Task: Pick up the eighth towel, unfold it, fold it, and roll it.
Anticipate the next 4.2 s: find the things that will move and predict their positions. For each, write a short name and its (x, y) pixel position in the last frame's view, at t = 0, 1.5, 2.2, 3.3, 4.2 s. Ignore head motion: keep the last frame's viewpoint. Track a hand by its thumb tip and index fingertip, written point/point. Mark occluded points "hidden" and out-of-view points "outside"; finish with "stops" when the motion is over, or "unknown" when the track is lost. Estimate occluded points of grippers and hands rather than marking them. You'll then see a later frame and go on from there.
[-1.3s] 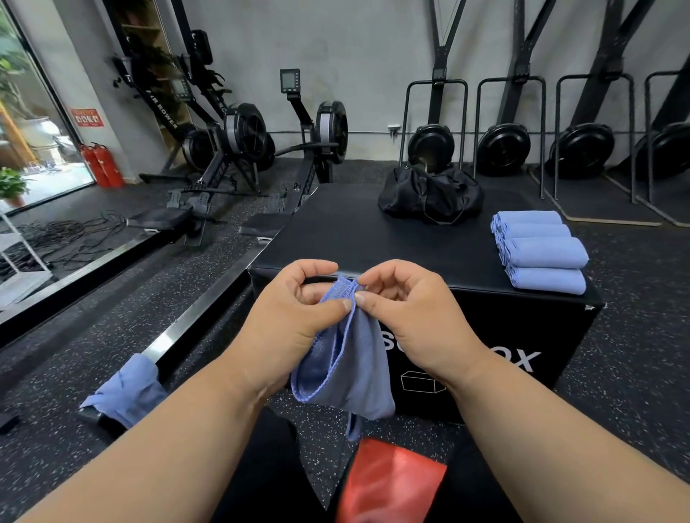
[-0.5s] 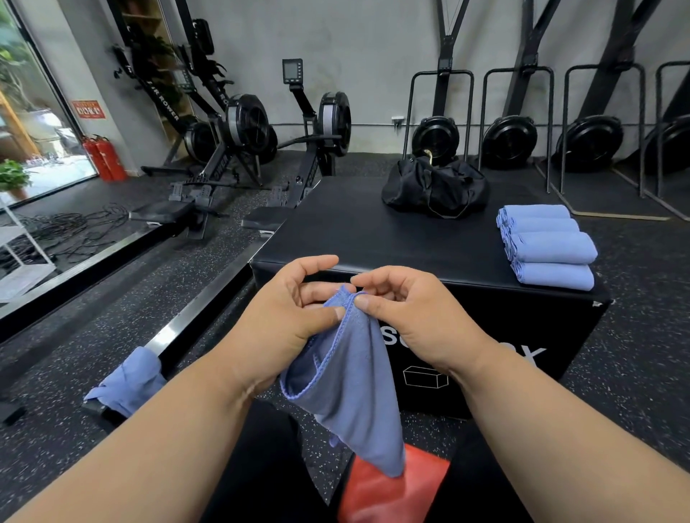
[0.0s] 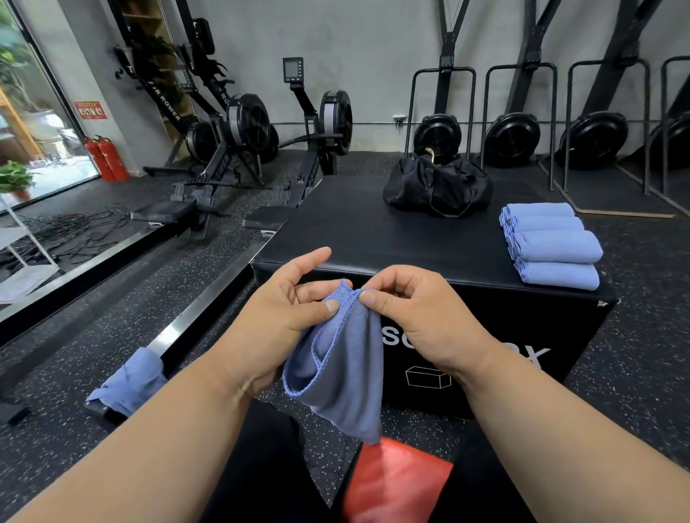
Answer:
light blue microfiber towel: (341, 364) (341, 366) (370, 350) (368, 350) (333, 366)
left hand: (335, 311)/(332, 257) (329, 307)/(318, 244) (328, 351)/(327, 330) (319, 316)/(290, 341) (318, 298)/(282, 309)
right hand: (365, 297)/(365, 297) (353, 305)/(356, 307) (373, 285)/(383, 291) (388, 288)/(396, 295) (373, 299)/(392, 294)

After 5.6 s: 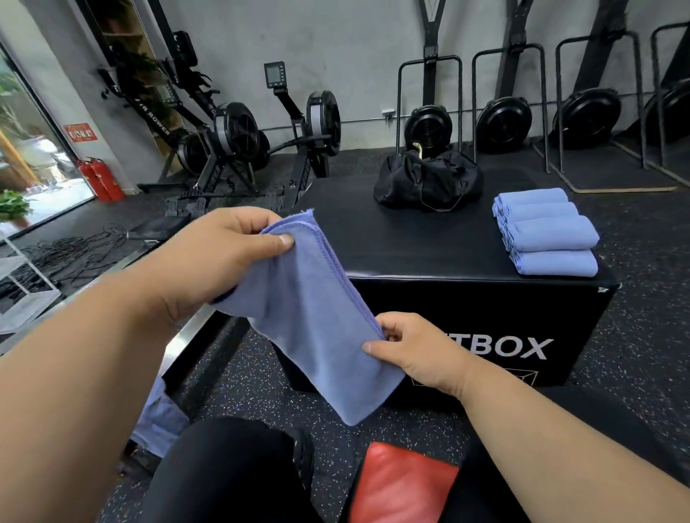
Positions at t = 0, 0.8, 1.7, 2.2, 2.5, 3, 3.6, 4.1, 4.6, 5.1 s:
light blue microfiber towel: (313, 318) (365, 309) (390, 243) (392, 249) (398, 242) (391, 247) (390, 245) (387, 248) stops
left hand: (290, 243)/(292, 250) (283, 269)/(288, 272) (370, 227)/(363, 217) (369, 245)/(350, 239) (405, 246)/(393, 231) (359, 247)/(351, 241) (366, 268)/(360, 263) (350, 271)/(344, 254) (335, 265)/(337, 262) (379, 287)/(377, 264)
right hand: (364, 346)/(363, 344) (450, 304)/(448, 292) (407, 242)/(405, 219) (407, 253)/(415, 233) (406, 253)/(415, 233) (414, 250)/(424, 232) (400, 259)/(404, 240) (429, 245)/(444, 233) (442, 237)/(433, 229) (385, 224)/(382, 213)

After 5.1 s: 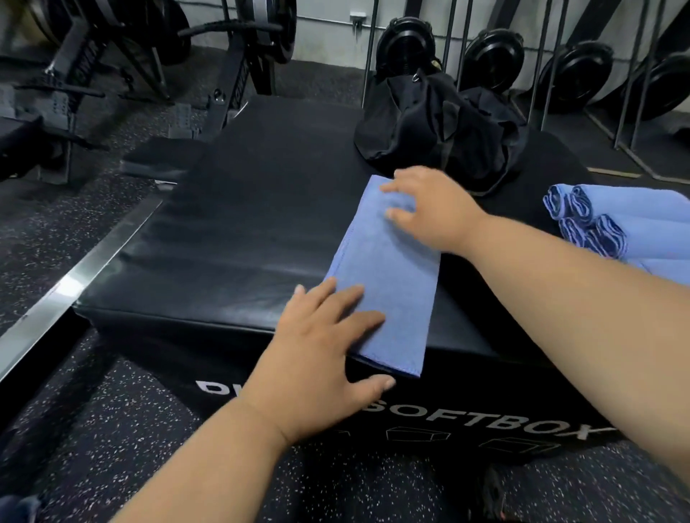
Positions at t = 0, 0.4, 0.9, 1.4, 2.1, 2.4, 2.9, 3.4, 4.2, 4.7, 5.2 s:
light blue microfiber towel: (388, 275) (388, 265) (389, 285) (395, 274) (394, 270) (396, 266) (395, 274) (397, 280) (395, 284) (392, 286) (391, 305)
left hand: (391, 384)/(382, 317) (332, 347)/(341, 299) (323, 367)/(352, 326) (353, 303)/(321, 331) (353, 290)/(340, 296) (396, 317)/(402, 305) (371, 358)/(372, 291) (368, 327)/(375, 316) (373, 308)/(373, 278) (356, 331)/(365, 281) (343, 280)/(346, 268)
right hand: (389, 217)/(384, 191) (381, 370)/(381, 294) (424, 368)/(415, 357) (444, 316)/(439, 320) (436, 302)/(438, 276) (435, 304)/(433, 274) (447, 307)/(429, 292) (444, 347)/(429, 310) (440, 298)/(436, 272) (423, 342)/(417, 283) (436, 308)/(431, 299)

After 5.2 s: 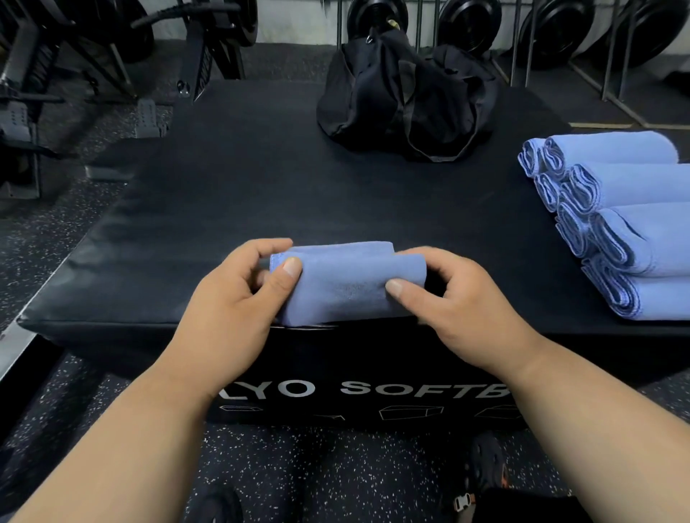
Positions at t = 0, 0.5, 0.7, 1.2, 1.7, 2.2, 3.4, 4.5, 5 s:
light blue microfiber towel: (345, 285) (342, 281) (345, 281) (342, 283) (334, 279) (341, 282) (362, 320) (490, 291) (580, 206)
left hand: (290, 263)/(295, 251) (286, 250)/(287, 240) (306, 261)/(298, 234) (342, 323)/(329, 244) (267, 272)/(288, 232) (341, 317)/(320, 243) (333, 306)/(323, 316) (453, 283)/(422, 252) (519, 194)/(500, 180)
right hand: (391, 282)/(388, 274) (383, 250)/(383, 232) (383, 250)/(379, 227) (364, 282)/(355, 240) (367, 283)/(358, 241) (361, 295)/(357, 246) (391, 292)/(374, 282) (515, 250)/(525, 212) outside

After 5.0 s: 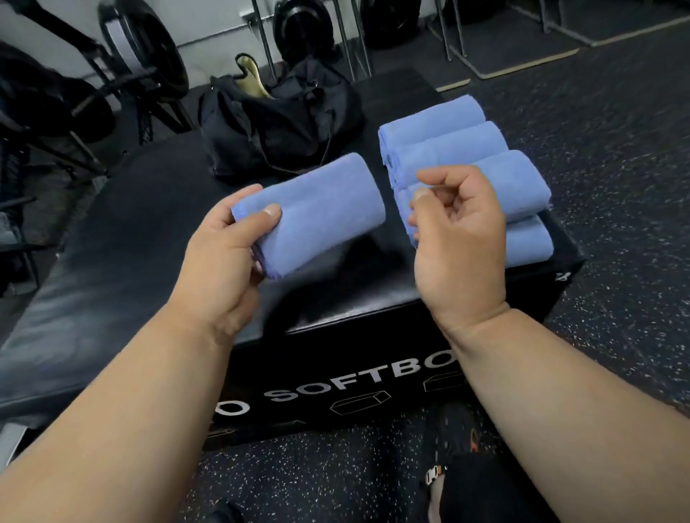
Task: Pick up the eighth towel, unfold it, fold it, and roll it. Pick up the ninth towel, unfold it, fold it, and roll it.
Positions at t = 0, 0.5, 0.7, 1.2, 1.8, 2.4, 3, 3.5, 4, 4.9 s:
light blue microfiber towel: (313, 213) (468, 40) (443, 124) (431, 125) stops
left hand: (277, 213)/(270, 202) (405, 51)/(415, 42) (409, 122)/(411, 127) (382, 117)/(374, 135) (248, 230)/(256, 232) outside outside outside outside unknown
right hand: (418, 195)/(418, 180) (424, 222)/(421, 220) (424, 223)/(419, 218) (398, 242)/(391, 237) (295, 315)/(285, 316) outside outside outside outside outside

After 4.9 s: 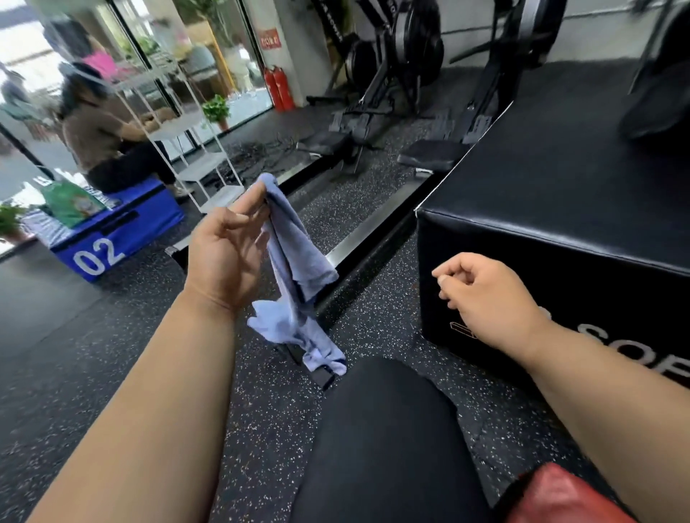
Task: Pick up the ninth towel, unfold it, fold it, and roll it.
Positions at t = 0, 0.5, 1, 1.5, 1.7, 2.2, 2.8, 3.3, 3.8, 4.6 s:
light blue microfiber towel: (295, 250) (501, 297) (622, 355) (673, 298) (667, 325) (633, 360) (581, 323) (554, 333) (564, 359) (590, 349)
left hand: (242, 217)/(268, 188) (419, 178)/(484, 165) (551, 217)/(644, 206) (502, 312)/(511, 336) (507, 302)/(544, 345) (524, 280)/(553, 277) (510, 223)/(516, 206) (420, 221)/(449, 227) (457, 238)/(464, 240) (456, 266)/(456, 230)
right hand: (444, 278)/(433, 279) (525, 255)/(512, 232) outside/(686, 274) outside outside outside outside outside outside outside

